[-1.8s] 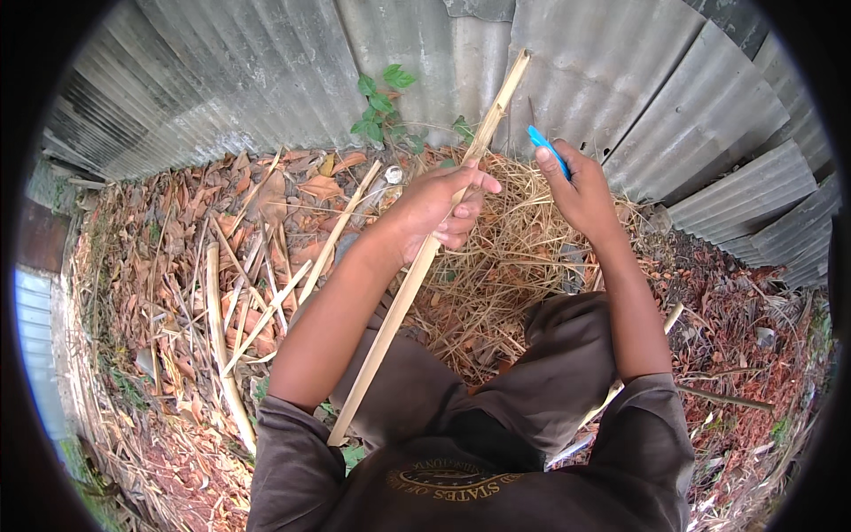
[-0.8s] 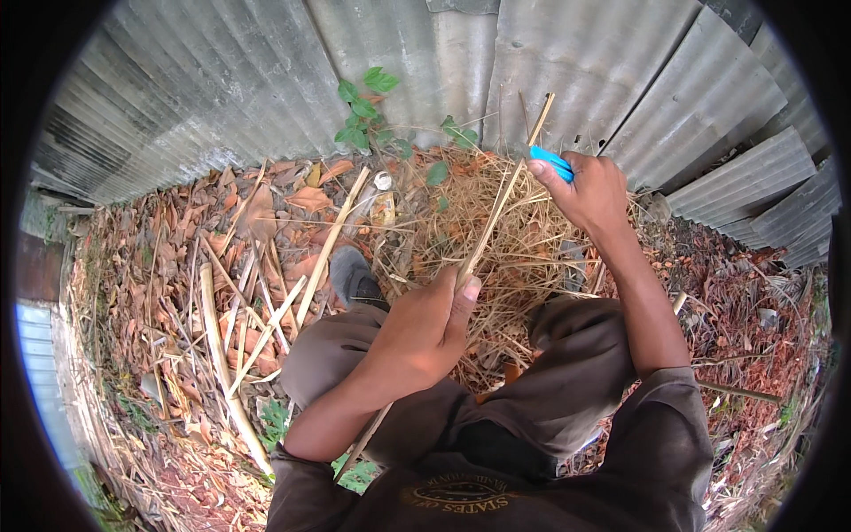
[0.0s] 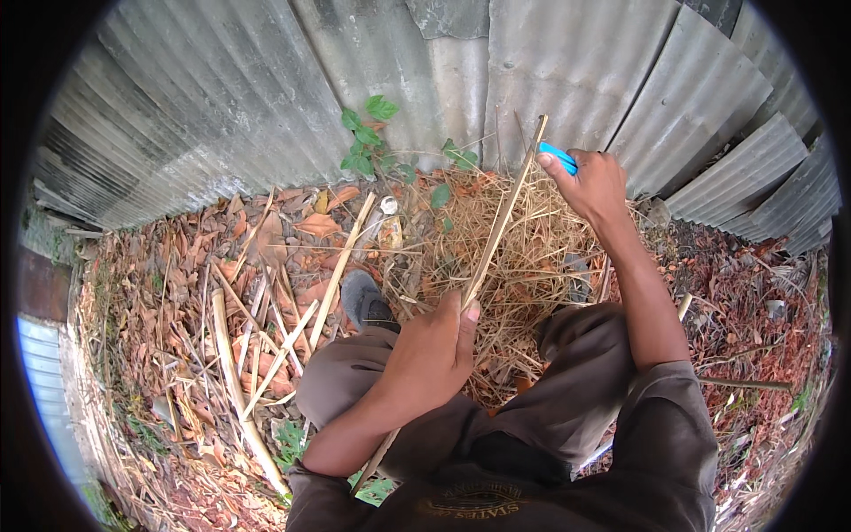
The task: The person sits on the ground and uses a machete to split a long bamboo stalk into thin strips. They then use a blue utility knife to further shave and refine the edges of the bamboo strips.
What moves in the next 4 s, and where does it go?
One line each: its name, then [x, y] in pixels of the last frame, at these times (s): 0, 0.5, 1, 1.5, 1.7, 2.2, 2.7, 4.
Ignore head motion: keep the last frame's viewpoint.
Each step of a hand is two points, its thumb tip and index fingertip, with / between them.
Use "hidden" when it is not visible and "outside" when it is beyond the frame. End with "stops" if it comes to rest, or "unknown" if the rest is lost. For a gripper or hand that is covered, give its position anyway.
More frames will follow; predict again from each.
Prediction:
long bamboo strip: [473, 290] [449, 287] [443, 265] [431, 271] [437, 270] [474, 296] [445, 283] [446, 272]
blue utility knife: [558, 158] [588, 163] [479, 262] [497, 246] [482, 247] [569, 142] [499, 230] [493, 229]
left hand: [471, 311]/[459, 311] [451, 305]/[475, 319] [439, 284]/[463, 303] [439, 290]/[438, 279] [445, 291]/[438, 277] [470, 314]/[468, 302] [454, 301]/[439, 294] [451, 289]/[454, 284]
right hand: [526, 170]/[565, 185] [577, 153]/[597, 195] [456, 292]/[504, 266] [469, 270]/[509, 252] [461, 269]/[508, 253] [528, 159]/[568, 183] [475, 252]/[523, 234] [469, 249]/[526, 236]

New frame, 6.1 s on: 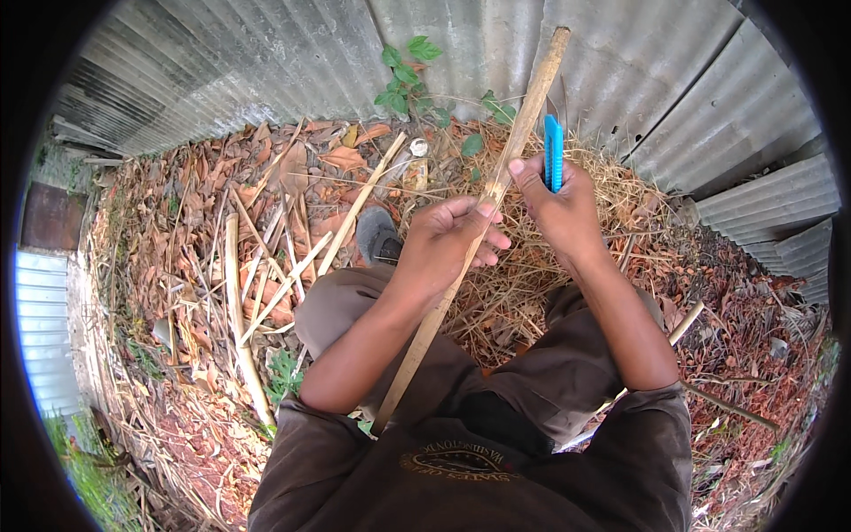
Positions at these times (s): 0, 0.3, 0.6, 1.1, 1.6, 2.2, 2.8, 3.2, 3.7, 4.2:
long bamboo strip: [484, 218] [485, 218] [483, 215] [407, 186] [289, 211] [439, 227] [486, 230] [490, 241] [491, 235] [457, 237]
blue utility knife: [553, 157] [560, 161] [550, 157] [583, 177] [697, 175] [570, 141] [543, 164] [559, 128] [635, 130] [534, 180]
left hand: [489, 203]/[497, 218] [491, 202]/[501, 218] [488, 197]/[499, 212] [401, 152]/[417, 156] [246, 167]/[259, 162] [460, 148]/[463, 193] [517, 193]/[500, 237] [524, 198]/[507, 242] [497, 217]/[508, 251] [486, 185]/[486, 213]
right hand: [514, 165]/[519, 188] [520, 161]/[520, 179] [516, 158]/[514, 172] [549, 171]/[542, 180] [674, 175]/[674, 196] [541, 148]/[562, 155] [519, 172]/[563, 172] [542, 126]/[582, 137] [624, 121]/[636, 165] [513, 196]/[554, 191]

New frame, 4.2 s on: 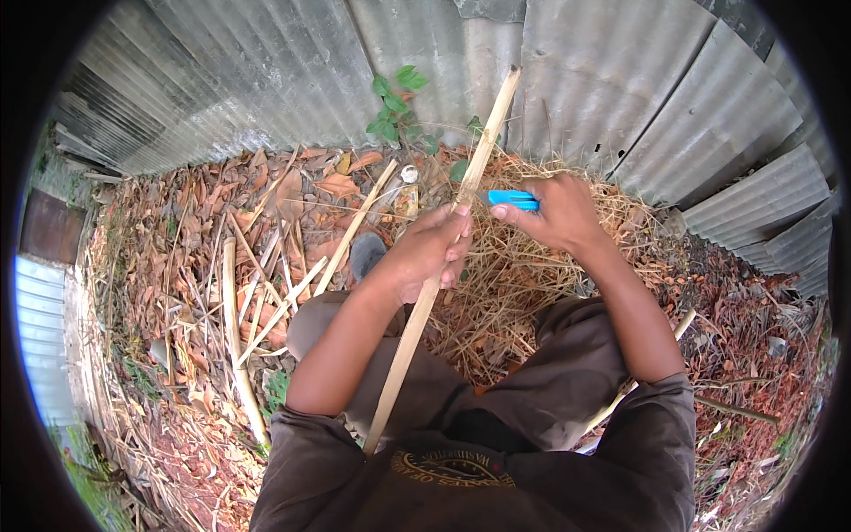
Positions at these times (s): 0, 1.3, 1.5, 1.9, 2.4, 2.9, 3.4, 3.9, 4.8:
long bamboo strip: [441, 255] [461, 270] [487, 289] [440, 252] [438, 262] [439, 264] [493, 294] [446, 255] [489, 294]
blue utility knife: [513, 199] [567, 153] [632, 131] [512, 225] [489, 226] [489, 237] [495, 236] [501, 235] [543, 174]
left hand: [466, 206]/[467, 232] [464, 265]/[456, 300] [477, 293]/[468, 325] [444, 240]/[450, 271] [447, 242]/[449, 274] [449, 251]/[449, 284] [484, 290]/[475, 323] [454, 248]/[455, 279] [482, 303]/[469, 333]
right hand: [493, 215]/[534, 209] [554, 144]/[582, 171] [627, 129]/[632, 173] [489, 242]/[532, 232] [468, 233]/[515, 225] [468, 248]/[515, 236] [596, 119]/[612, 158] [478, 258]/[525, 238] [544, 165]/[580, 194]

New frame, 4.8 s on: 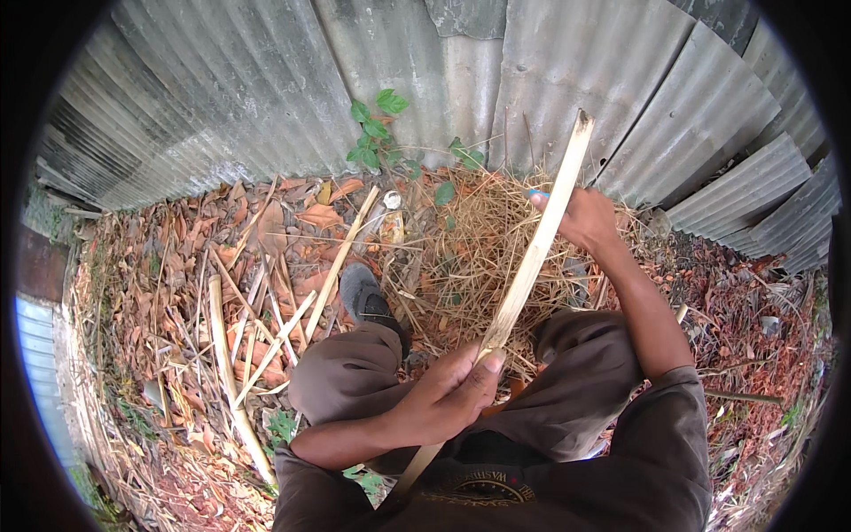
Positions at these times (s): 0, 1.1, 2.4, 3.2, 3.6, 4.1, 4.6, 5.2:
long bamboo strip: [500, 330] [470, 296] [487, 311] [489, 319] [467, 297] [469, 302] [470, 312] [468, 293]
blue utility knife: [536, 196] [516, 215] [556, 185] [568, 162] [551, 227] [508, 276] [516, 255] [545, 237]
left hand: [494, 340]/[482, 369] [481, 302]/[476, 327] [482, 314]/[489, 345] [485, 324]/[489, 355] [474, 304]/[489, 315] [476, 313]/[485, 323] [480, 328]/[485, 336] [461, 300]/[491, 296]
right hand: [538, 188]/[573, 212] [492, 238]/[538, 221] [522, 207]/[561, 216] [550, 166]/[574, 192] [524, 238]/[559, 240] [488, 284]/[533, 264] [497, 260]/[536, 251] [521, 247]/[560, 248]

